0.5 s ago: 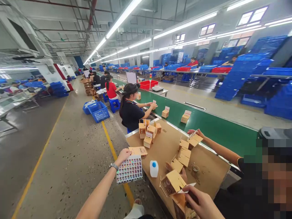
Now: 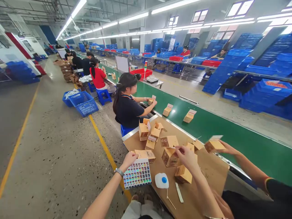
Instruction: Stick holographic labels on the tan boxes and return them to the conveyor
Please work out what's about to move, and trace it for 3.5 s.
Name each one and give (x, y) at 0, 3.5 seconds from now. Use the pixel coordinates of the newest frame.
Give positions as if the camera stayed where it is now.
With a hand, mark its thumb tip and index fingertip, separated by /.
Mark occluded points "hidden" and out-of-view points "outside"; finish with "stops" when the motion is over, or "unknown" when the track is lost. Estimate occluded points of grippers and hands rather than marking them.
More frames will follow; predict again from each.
holographic label sheet: (137, 173) (133, 184)
tan printed box: (145, 155) (131, 160)
left hand: (139, 154)/(137, 155) (129, 165)/(127, 170)

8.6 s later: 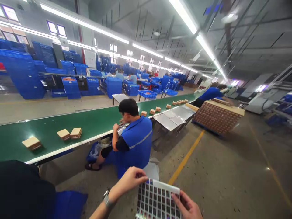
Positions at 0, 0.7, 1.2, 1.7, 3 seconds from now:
holographic label sheet: (158, 201) (208, 153) (188, 133) (175, 119) (156, 105)
left hand: (146, 179)/(146, 181) (169, 151)/(166, 151) (170, 136)/(168, 137) (170, 116)/(167, 119) (154, 101)/(153, 105)
right hand: (172, 190)/(169, 192) (213, 148)/(215, 153) unknown

